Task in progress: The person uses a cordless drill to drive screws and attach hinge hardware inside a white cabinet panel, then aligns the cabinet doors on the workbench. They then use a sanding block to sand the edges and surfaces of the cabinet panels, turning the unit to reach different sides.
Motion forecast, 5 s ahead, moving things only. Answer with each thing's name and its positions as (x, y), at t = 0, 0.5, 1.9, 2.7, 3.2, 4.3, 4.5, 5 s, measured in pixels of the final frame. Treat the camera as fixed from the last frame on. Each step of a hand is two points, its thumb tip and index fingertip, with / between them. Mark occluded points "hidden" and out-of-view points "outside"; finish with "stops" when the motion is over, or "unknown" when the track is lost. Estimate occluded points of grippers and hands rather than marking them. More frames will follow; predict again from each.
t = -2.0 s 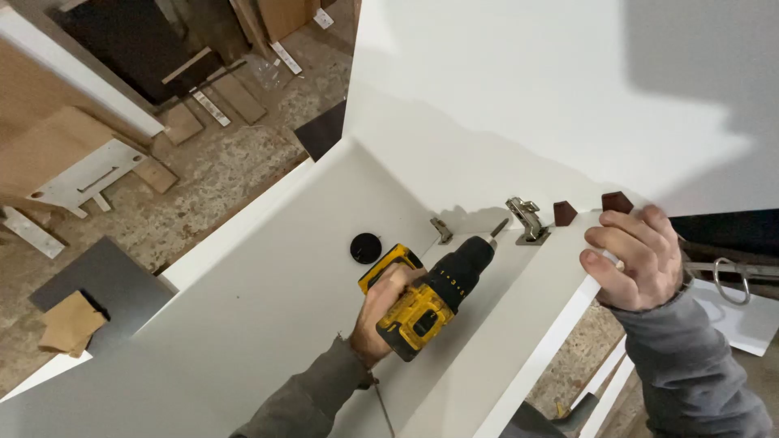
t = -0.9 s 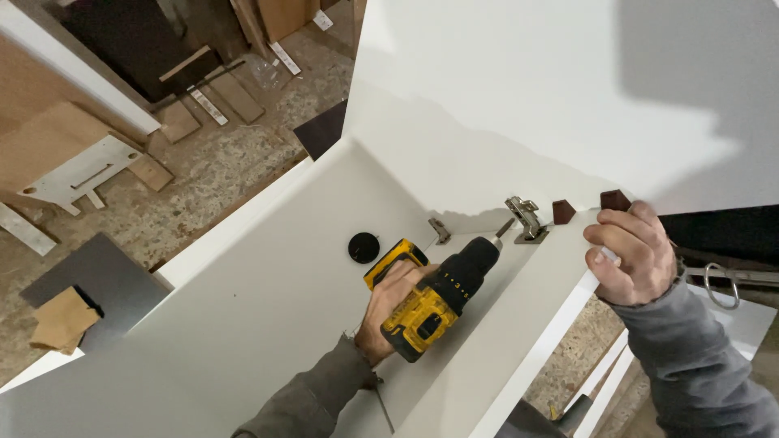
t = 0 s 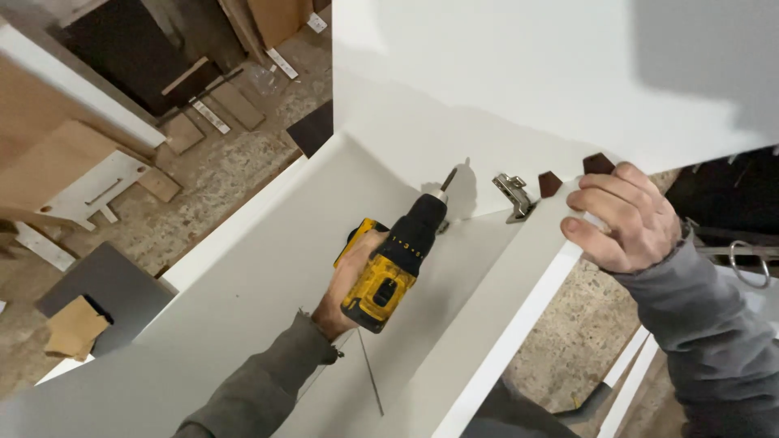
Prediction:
yellow and black cordless drill: (389, 274) (380, 265) (382, 268) (397, 283) (387, 265) (430, 294) (428, 293) (450, 292)
white cabinet: (426, 231) (448, 225) (494, 240) (491, 236) (495, 234) (470, 237) (473, 235) (478, 236)
left hand: (405, 279)/(403, 240) (387, 259)/(396, 231) (397, 281)/(402, 253) (405, 287)/(408, 278) (391, 274)/(393, 269) (440, 298)/(440, 259) (440, 291)/(437, 253) (460, 296)/(460, 257)
right hand: (570, 207)/(566, 216) (582, 198)/(575, 201) (608, 237)/(591, 235) (592, 243)/(581, 239) (618, 251)/(599, 247) (603, 260)/(608, 252) (606, 263)/(611, 251) (612, 254)/(614, 250)

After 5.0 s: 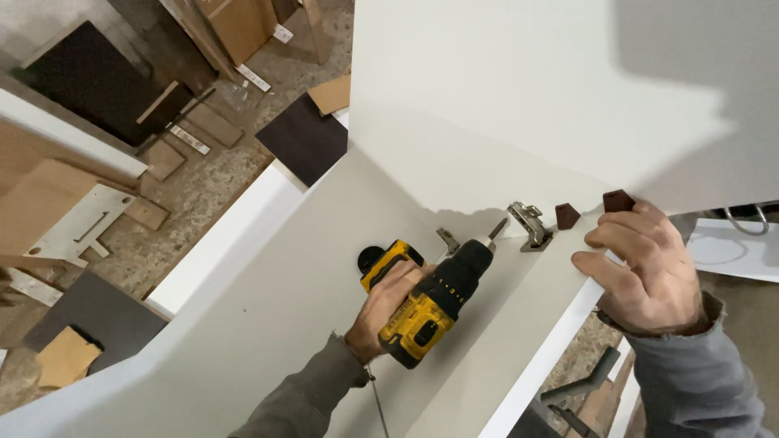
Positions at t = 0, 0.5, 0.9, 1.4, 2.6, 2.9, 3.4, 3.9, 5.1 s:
left hand: (438, 311)/(437, 268) (440, 306)/(439, 264) (442, 308)/(441, 263) (446, 306)/(450, 271) (440, 291)/(448, 255) (442, 293)/(446, 265) (442, 296)/(449, 242) (436, 288)/(441, 241) (444, 291)/(442, 232)

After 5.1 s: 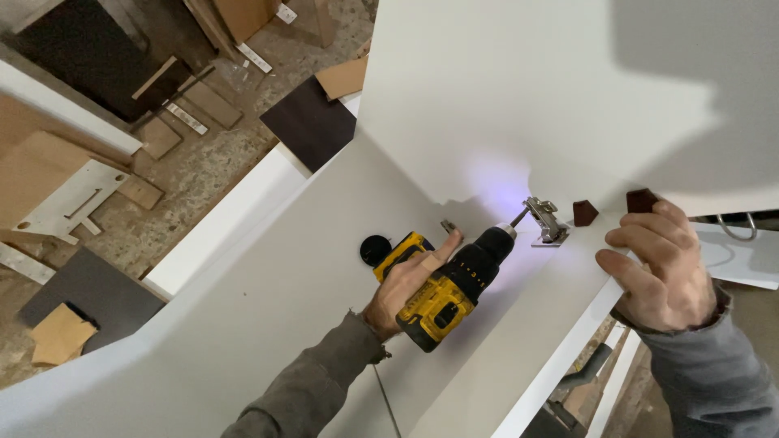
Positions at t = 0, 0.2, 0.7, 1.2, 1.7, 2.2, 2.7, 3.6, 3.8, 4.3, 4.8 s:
yellow and black cordless drill: (446, 292) (445, 291) (443, 288) (429, 285) (377, 285) (376, 280) (374, 283) (351, 293) stops
left hand: (455, 290)/(456, 229) (455, 289)/(453, 229) (451, 284)/(451, 225) (437, 288)/(439, 228) (376, 276)/(407, 256) (375, 274)/(381, 265) (376, 278)/(385, 271) (345, 294)/(367, 287) (345, 294)/(367, 286) (343, 299)/(357, 291) (341, 289)/(370, 273)
right hand: (612, 257)/(608, 251) (617, 256)/(609, 249) (597, 254)/(605, 248) (595, 246)/(595, 245) (596, 264)/(612, 253) (590, 264)/(612, 247) (598, 258)/(617, 247) (605, 263)/(624, 243) (610, 273)/(626, 244) (625, 265)/(641, 245) (615, 266)/(636, 242)

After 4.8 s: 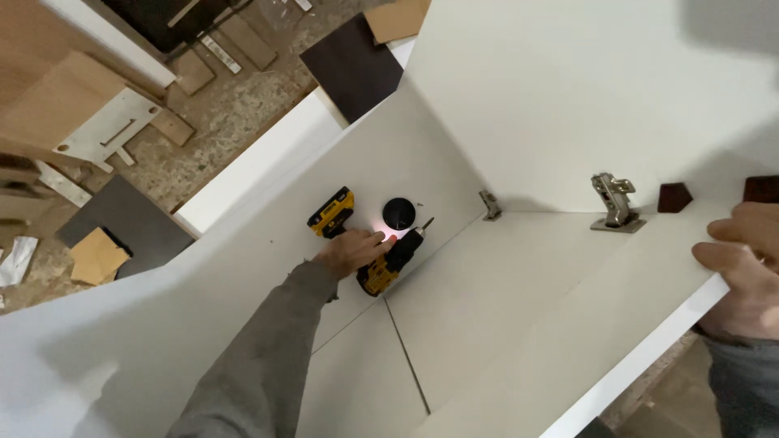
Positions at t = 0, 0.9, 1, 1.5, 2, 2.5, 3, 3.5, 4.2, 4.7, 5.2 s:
yellow and black cordless drill: (374, 251) (381, 242) (381, 242) (400, 235) (401, 231) (401, 228) stops
left hand: (362, 249)/(392, 237) (374, 240)/(394, 230) (374, 242)/(387, 234) (395, 235)/(412, 219) (394, 229)/(414, 216) (394, 227)/(412, 216) (393, 227)/(411, 215) (397, 223)/(411, 214) (402, 223)/(412, 218) (400, 221)/(410, 217) (394, 221)/(414, 211)
right hand: (668, 271)/(703, 250) (649, 253)/(682, 245) (647, 259)/(682, 246) (646, 266)/(671, 244) (647, 272)/(679, 257) (644, 265)/(680, 254) (646, 270)/(678, 257) (653, 265)/(679, 252) (646, 255)/(672, 250) (655, 251)/(672, 243) (653, 264)/(675, 247)

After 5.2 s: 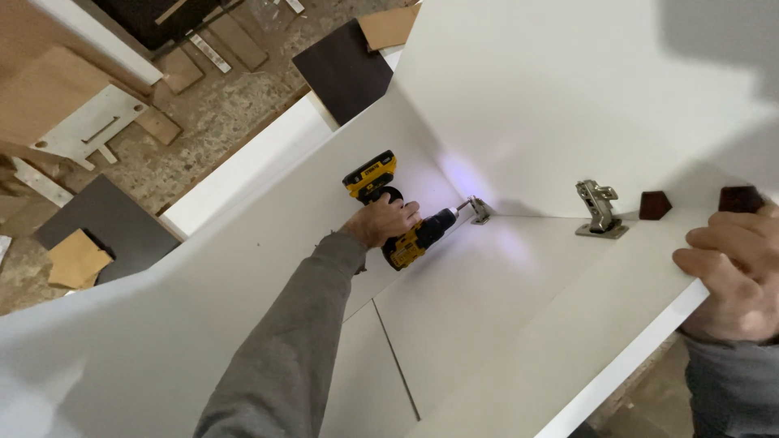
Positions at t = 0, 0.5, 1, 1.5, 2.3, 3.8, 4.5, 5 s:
left hand: (393, 222)/(414, 212) (396, 221)/(417, 212) (394, 225)/(415, 215) (398, 222)/(418, 220) (414, 227)/(424, 222) (408, 221)/(416, 211) stops
right hand: (660, 272)/(684, 257) (671, 274)/(692, 267) (654, 270)/(684, 252) (657, 274)/(688, 255) (650, 256)/(681, 250) (644, 267)/(685, 256) (644, 262)/(681, 253) (637, 263)/(672, 252)

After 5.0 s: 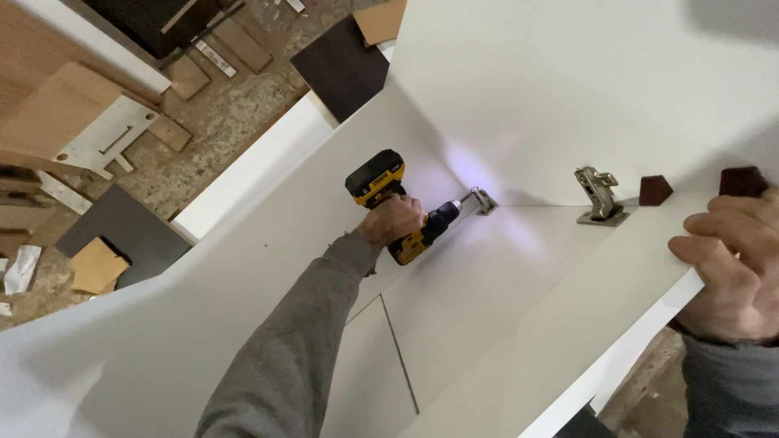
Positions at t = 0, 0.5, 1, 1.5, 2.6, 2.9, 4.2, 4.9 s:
yellow and black cordless drill: (402, 218) (402, 217) (402, 212) (399, 214) (403, 214) (388, 204) outside outside
white cabinet: (488, 219) (489, 219) (490, 219) (488, 220) (492, 217) (491, 217) (299, 274) (299, 274)
left hand: (413, 213)/(413, 209) (414, 212)/(411, 210) (412, 211)/(412, 206) (406, 210)/(410, 204) (401, 206)/(401, 206) (391, 208)/(393, 206) outside outside
right hand: (645, 253)/(681, 242) (661, 252)/(685, 241) (655, 258)/(692, 246) (642, 261)/(683, 245) (670, 254)/(699, 242) (648, 259)/(682, 255) outside unknown

